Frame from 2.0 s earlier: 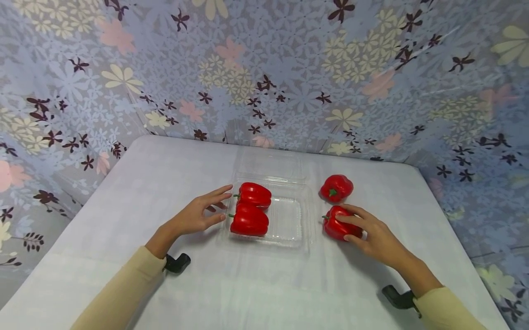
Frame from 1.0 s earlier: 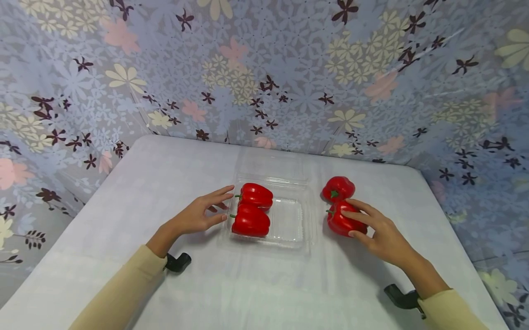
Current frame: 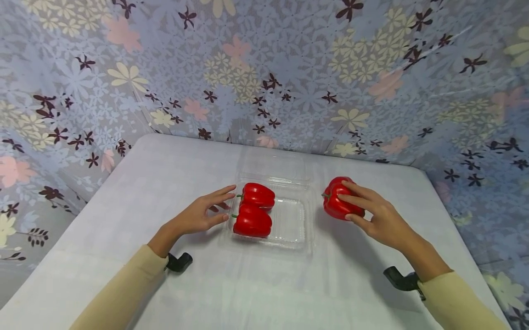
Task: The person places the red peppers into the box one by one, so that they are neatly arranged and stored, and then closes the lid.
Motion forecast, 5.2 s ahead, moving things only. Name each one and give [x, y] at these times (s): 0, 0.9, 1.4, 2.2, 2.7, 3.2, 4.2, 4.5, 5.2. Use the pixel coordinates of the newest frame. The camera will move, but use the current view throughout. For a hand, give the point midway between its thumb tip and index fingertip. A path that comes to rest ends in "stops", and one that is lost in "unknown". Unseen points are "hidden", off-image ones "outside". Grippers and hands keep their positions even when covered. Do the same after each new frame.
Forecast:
red bell pepper: [343, 201] [304, 190] [294, 196] [292, 198] [292, 199] stops
right hand: [349, 207] [309, 195] [296, 203] [296, 204] [296, 205] [296, 207] [310, 197] [329, 191] [356, 186]

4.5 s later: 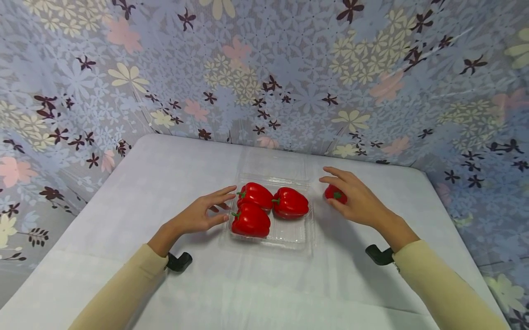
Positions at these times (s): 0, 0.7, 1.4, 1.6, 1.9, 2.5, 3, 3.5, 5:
right hand: [329, 192] [356, 187] [351, 190] [349, 191] [347, 190] [347, 193] [346, 196] [345, 196] [341, 199]

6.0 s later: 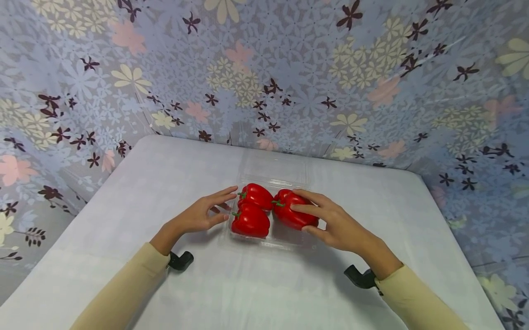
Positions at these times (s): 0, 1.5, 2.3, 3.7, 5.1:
red bell pepper: [297, 212] [289, 227] stops
right hand: [303, 219] [294, 231] [294, 231] [325, 190] [318, 171]

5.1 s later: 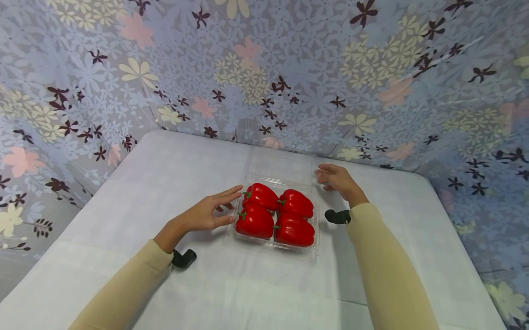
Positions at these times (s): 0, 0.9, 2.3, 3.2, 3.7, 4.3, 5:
clear plastic box with hinged lid: [278, 201] [279, 192] [278, 190] [279, 189] [280, 187] [279, 189] [281, 195]
right hand: [324, 171] [330, 150] [332, 151] [332, 152] [334, 152] [344, 154] [342, 165]

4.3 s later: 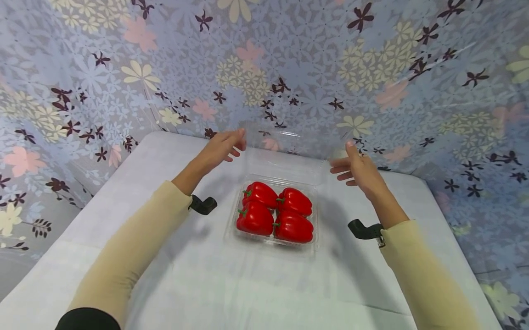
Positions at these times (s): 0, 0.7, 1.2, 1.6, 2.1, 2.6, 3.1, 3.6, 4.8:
clear plastic box with hinged lid: [279, 189] [281, 194] [280, 199] [279, 204] [279, 206] [278, 209] stops
left hand: [252, 140] [249, 152] [247, 166] [243, 180] [243, 195] [242, 200] [241, 210] [240, 215] [242, 215]
right hand: [343, 154] [341, 165] [341, 179] [340, 192] [332, 215] [330, 220] [327, 229] [325, 234] [323, 232]

